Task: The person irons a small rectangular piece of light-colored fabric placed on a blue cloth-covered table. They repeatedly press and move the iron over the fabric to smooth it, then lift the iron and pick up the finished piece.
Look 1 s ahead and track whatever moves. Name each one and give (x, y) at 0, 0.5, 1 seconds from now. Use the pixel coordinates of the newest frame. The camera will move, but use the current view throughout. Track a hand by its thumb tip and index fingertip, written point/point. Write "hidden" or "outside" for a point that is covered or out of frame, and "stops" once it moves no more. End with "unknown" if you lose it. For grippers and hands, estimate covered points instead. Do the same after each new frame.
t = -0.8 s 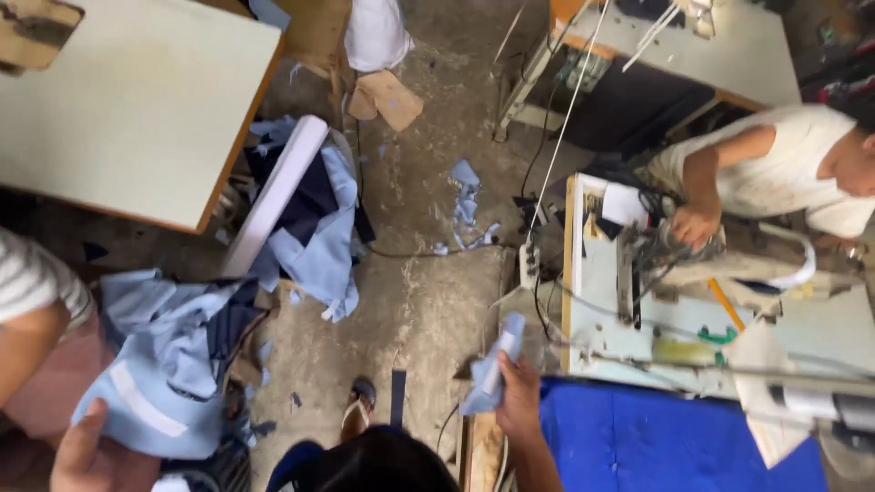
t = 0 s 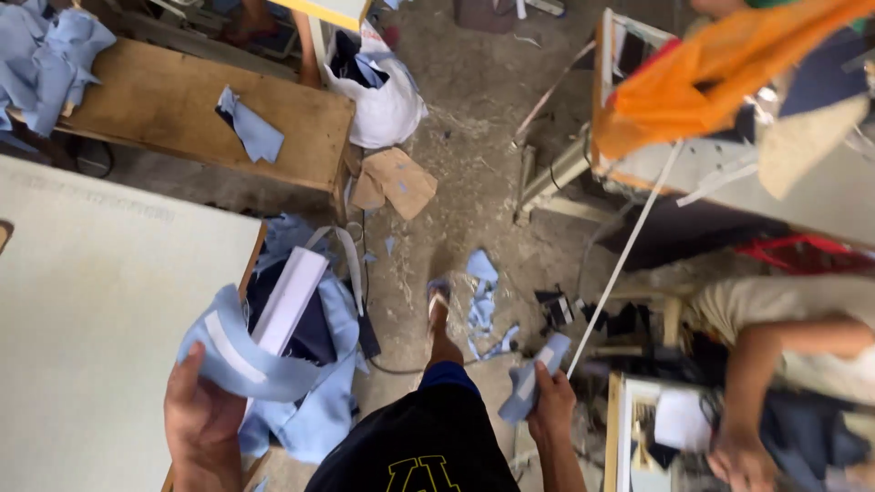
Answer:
wide light blue fabric piece with white strip: (238, 353) (218, 222) (173, 317)
narrow light blue fabric piece with white strip: (535, 377) (477, 63) (311, 54)
left hand: (195, 342)/(222, 311) (186, 222)/(200, 213) (145, 329)/(151, 329)
right hand: (542, 361)/(539, 369) (477, 70)/(483, 71) (297, 41)/(300, 41)

